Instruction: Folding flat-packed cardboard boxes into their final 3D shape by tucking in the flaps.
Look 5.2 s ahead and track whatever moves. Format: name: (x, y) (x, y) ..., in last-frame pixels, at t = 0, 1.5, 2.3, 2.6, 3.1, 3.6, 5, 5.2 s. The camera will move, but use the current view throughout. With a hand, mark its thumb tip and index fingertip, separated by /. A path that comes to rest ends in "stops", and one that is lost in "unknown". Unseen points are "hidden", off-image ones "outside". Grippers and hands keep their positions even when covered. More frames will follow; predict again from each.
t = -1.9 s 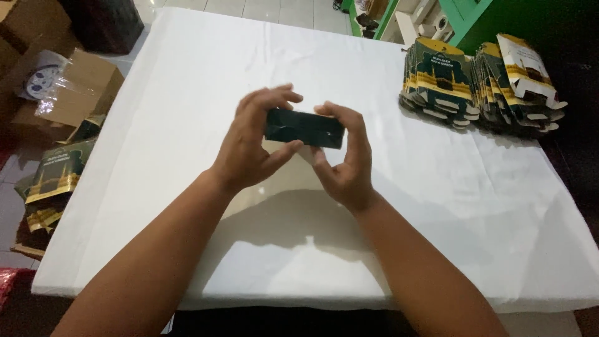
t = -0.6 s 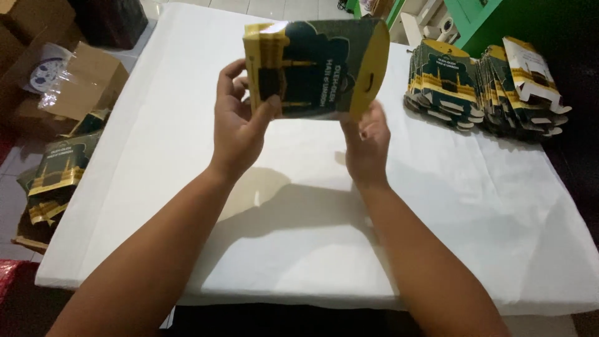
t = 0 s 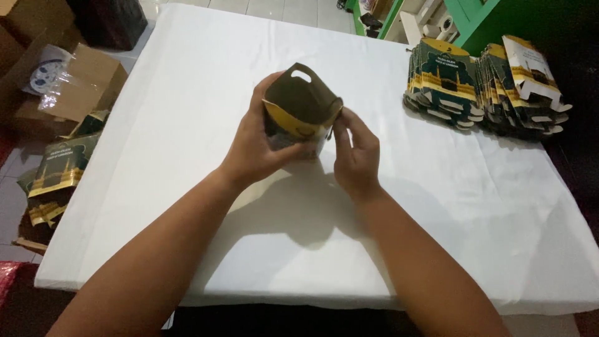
green and gold cardboard gift box: (299, 110) (299, 122) (300, 123) (301, 123) (303, 122) (301, 125) (226, 109) (67, 93)
left hand: (311, 143)/(286, 75) (274, 106)/(291, 88) (267, 116)/(292, 100) (267, 118)/(293, 102) (284, 112)/(278, 93) (295, 121)/(287, 119) (210, 153)/(186, 107) (56, 122)/(26, 94)
right hand: (339, 121)/(329, 110) (316, 133)/(318, 115) (315, 134)/(325, 111) (316, 134)/(326, 111) (318, 135)/(340, 106) (314, 132)/(330, 120) (304, 168)/(303, 137) (304, 165)/(305, 136)

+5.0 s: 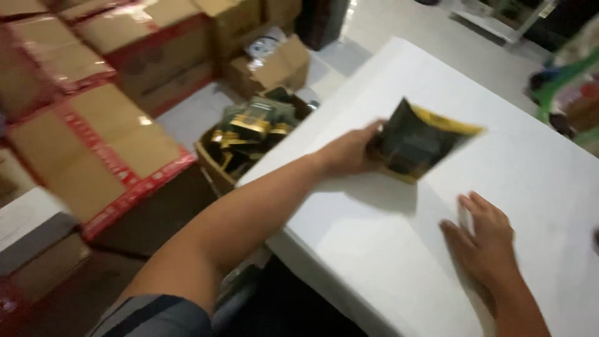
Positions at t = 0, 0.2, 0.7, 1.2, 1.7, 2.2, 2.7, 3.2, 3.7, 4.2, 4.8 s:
green and gold cardboard gift box: (423, 140) (329, 75) (276, 120) stops
green, gold and white cardboard gift box: outside outside outside outside outside outside (561, 151) (588, 170) outside outside outside
left hand: (385, 165)/(392, 122) (310, 90)/(301, 64) (307, 81)/(300, 73) (473, 177)/(472, 164) (477, 193)/(477, 183) (467, 188)/(472, 175) (445, 107)/(457, 159) (504, 168)/(509, 164) (514, 226)/(524, 140) (524, 230)/(554, 149) (510, 188)/(528, 188)
right hand: (446, 225)/(460, 198) (447, 222)/(460, 198) (443, 221)/(456, 197) (488, 204)/(498, 191) outside outside (573, 188)/(575, 199) (543, 210)/(540, 184) (514, 210)/(535, 176) (535, 210)/(569, 200) (531, 207)/(551, 194)

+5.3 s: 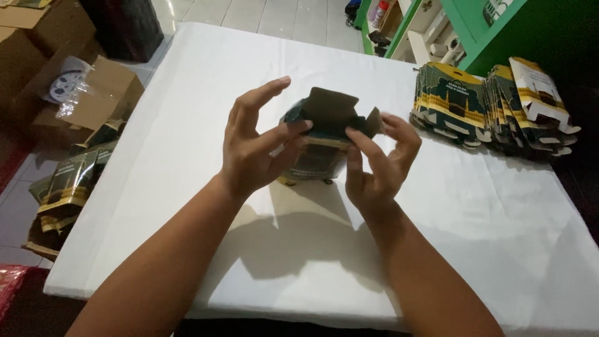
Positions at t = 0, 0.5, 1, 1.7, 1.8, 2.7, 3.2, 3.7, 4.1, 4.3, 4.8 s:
green, gold and white cardboard gift box: (323, 139) (318, 118) (326, 128) (324, 131) (325, 131) (329, 124) (333, 127) (328, 122) (320, 118) (318, 118) (323, 119)
left hand: (305, 132)/(310, 128) (324, 163)/(331, 144) (319, 161)/(325, 145) (319, 158)/(313, 145) (322, 160)/(315, 149) (300, 150)/(301, 101) (325, 164)/(326, 134) (320, 158)/(323, 153) (319, 160)/(320, 151) (319, 159)/(320, 152) (314, 149)/(306, 118)
right hand: (353, 146)/(346, 136) (320, 169)/(340, 159) (320, 164)/(332, 146) (319, 161)/(332, 140) (321, 164)/(327, 149) (351, 133)/(363, 127) (326, 166)/(334, 147) (338, 157)/(349, 149) (326, 152)/(330, 149) (325, 151)/(331, 150) (308, 224)/(308, 158)

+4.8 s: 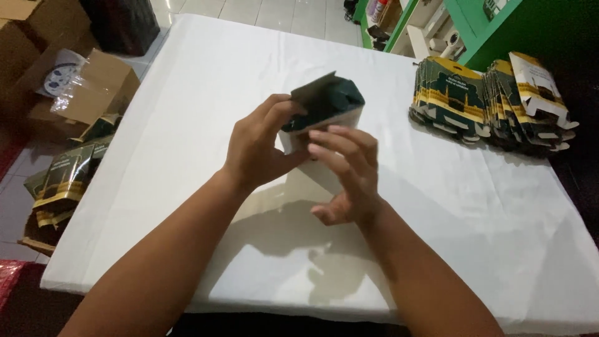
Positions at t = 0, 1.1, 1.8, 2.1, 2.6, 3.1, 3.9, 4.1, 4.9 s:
green, gold and white cardboard gift box: (323, 112) (330, 140) (332, 138) (331, 137) (325, 130) (318, 133) (319, 133) (316, 130) (322, 113)
left hand: (313, 143)/(306, 111) (310, 156)/(297, 144) (309, 153)/(302, 143) (309, 151)/(301, 143) (313, 148)/(310, 115) (318, 156)/(316, 137) (322, 153)/(325, 136) (321, 149)/(319, 139) (308, 129)/(306, 101)
right hand: (308, 218)/(307, 151) (330, 138)/(332, 142) (324, 146)/(334, 143) (326, 147)/(335, 143) (353, 145)/(338, 121) (325, 147)/(332, 118) (327, 142)/(336, 134) (320, 149)/(333, 126) (342, 134)/(356, 115)

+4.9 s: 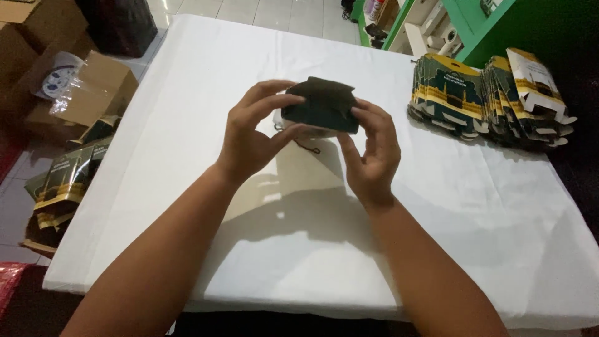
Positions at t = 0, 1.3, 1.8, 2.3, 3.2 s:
green, gold and white cardboard gift box: (318, 110) (316, 119) (319, 129) (333, 132) (325, 128)
left hand: (304, 127)/(302, 99) (299, 124)/(286, 101) (322, 163)/(317, 126) (317, 174)/(330, 154) (320, 166)/(325, 127)
right hand: (338, 132)/(352, 112) (320, 150)/(348, 119) (335, 154)/(328, 144) (360, 139)/(368, 120) (300, 164)/(350, 106)

